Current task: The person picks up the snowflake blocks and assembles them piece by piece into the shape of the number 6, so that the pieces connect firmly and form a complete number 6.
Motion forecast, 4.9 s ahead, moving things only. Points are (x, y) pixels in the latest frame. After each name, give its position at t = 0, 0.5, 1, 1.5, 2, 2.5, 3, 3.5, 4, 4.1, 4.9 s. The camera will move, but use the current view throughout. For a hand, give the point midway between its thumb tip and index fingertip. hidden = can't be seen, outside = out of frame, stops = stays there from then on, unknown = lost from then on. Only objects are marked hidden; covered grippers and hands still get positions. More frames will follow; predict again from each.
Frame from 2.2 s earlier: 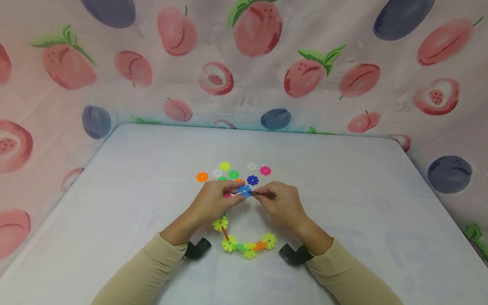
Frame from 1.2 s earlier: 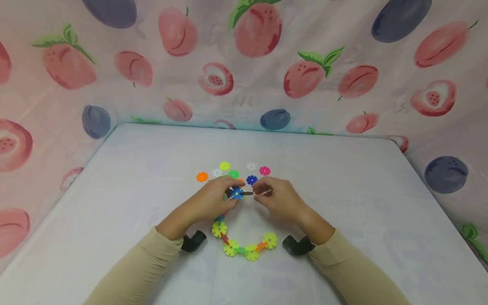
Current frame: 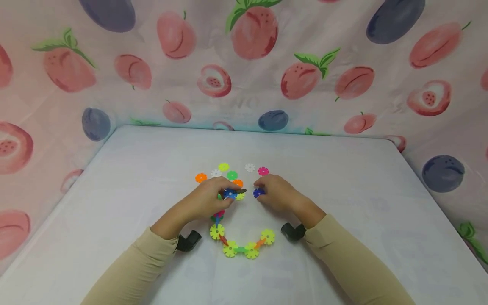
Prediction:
dark blue snowflake block: (258, 193) (261, 196) (256, 192) (252, 191) (252, 192) (251, 193) (244, 190) stops
pink snowflake block: (263, 171) (263, 171) (263, 171) (263, 171) (263, 171) (263, 171) (263, 172) (265, 176) (268, 185) (268, 186) (268, 190)
right hand: (257, 192) (259, 196) (256, 188) (254, 189) (253, 190) (252, 191) (263, 176) (266, 178) (269, 185) (270, 186) (269, 191)

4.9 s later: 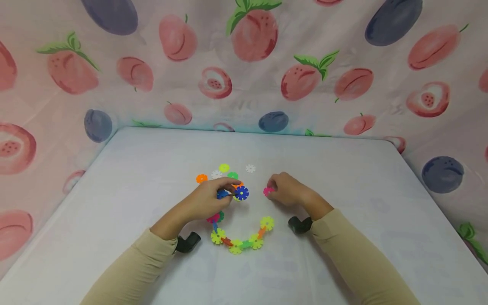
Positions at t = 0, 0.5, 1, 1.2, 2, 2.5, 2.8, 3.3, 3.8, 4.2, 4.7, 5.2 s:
dark blue snowflake block: (242, 193) (241, 192) (240, 190) (241, 191) (241, 192) (227, 188) (223, 187) (224, 189) (227, 190) (229, 191) stops
pink snowflake block: (268, 191) (259, 191) (252, 193) (251, 194) (249, 194) (237, 188) (234, 187) (236, 189) (238, 190) (240, 191) stops
yellow snowflake block: (237, 198) (237, 198) (237, 198) (237, 198) (237, 198) (237, 198) (239, 195) (250, 196) (258, 201) (260, 190) (255, 190) (253, 191)
left hand: (238, 191) (241, 193) (241, 191) (242, 192) (243, 192) (230, 190) (226, 190) (228, 191) (231, 192) (232, 193) (235, 193) (238, 193)
right hand: (270, 192) (259, 192) (253, 196) (253, 197) (251, 197) (249, 194) (244, 196) (254, 193) (257, 202) (260, 190) (255, 187) (255, 188)

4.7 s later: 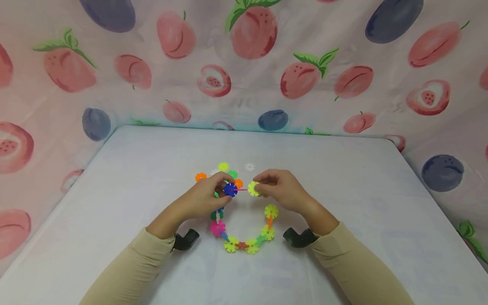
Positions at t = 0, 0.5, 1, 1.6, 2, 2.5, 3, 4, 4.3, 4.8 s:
dark blue snowflake block: (230, 190) (231, 189) (233, 194) (232, 193) (232, 194) (225, 193) (217, 197) stops
pink snowflake block: (242, 190) (242, 189) (244, 194) (243, 194) (242, 194) (236, 194) (226, 195) stops
yellow snowflake block: (254, 189) (252, 190) (254, 195) (252, 195) (251, 193) (247, 192) (235, 192) stops
orange snowflake block: (238, 183) (238, 183) (238, 183) (238, 183) (238, 183) (238, 183) (238, 183) (251, 188) (251, 187) (254, 184)

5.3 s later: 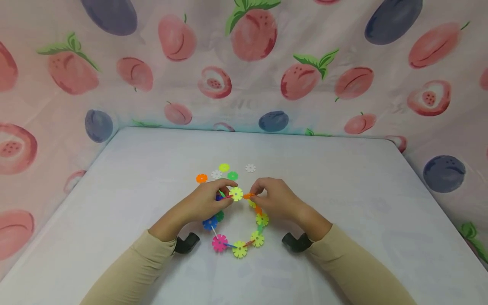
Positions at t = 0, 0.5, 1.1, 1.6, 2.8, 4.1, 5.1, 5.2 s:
dark blue snowflake block: (219, 198) (219, 197) (220, 195) (219, 196) (218, 194) (222, 197) (220, 213) (220, 213)

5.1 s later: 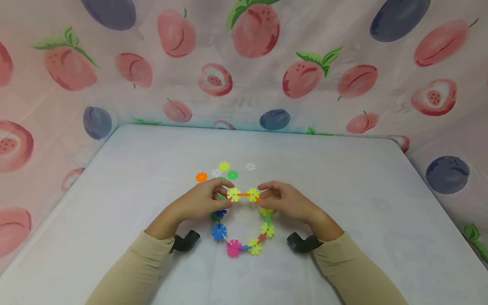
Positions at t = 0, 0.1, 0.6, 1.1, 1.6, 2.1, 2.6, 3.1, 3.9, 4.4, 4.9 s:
multicolored snowflake block chain: (242, 223) (242, 223) (244, 225) (244, 209) (246, 200) (246, 200) (248, 200) (254, 203) (258, 202) stops
dark blue snowflake block: (220, 213) (220, 213) (219, 215) (220, 204) hidden hidden hidden hidden (232, 198) stops
pink snowflake block: hidden hidden hidden (224, 194) hidden hidden hidden (238, 199) (241, 196) stops
yellow snowflake block: (233, 195) (233, 195) (232, 197) (233, 185) (236, 184) (237, 187) (240, 189) (247, 190) (248, 189) stops
orange snowflake block: (243, 194) (243, 194) (241, 197) (243, 187) (246, 186) (247, 189) (250, 191) (257, 193) (260, 191) stops
left hand: (235, 197) (235, 197) (238, 197) (235, 185) (239, 186) (239, 188) (242, 190) (246, 190) (216, 195) (222, 213) (221, 214)
right hand: (259, 196) (258, 199) (257, 201) (259, 192) (264, 189) (264, 191) (263, 192) (269, 195) (270, 192) stops

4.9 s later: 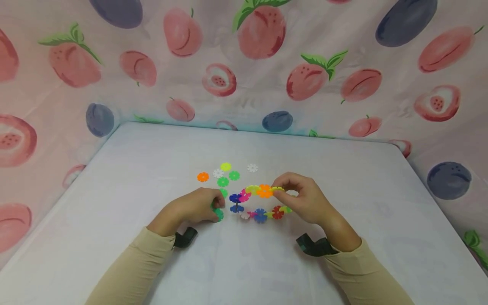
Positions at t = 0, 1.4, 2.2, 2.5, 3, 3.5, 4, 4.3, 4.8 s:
dark green snowflake block: (218, 215) (257, 175) (266, 182) (266, 184) (265, 188) stops
left hand: (222, 215) (257, 175) (266, 177) (268, 176) (269, 181) (267, 179) (254, 193) stops

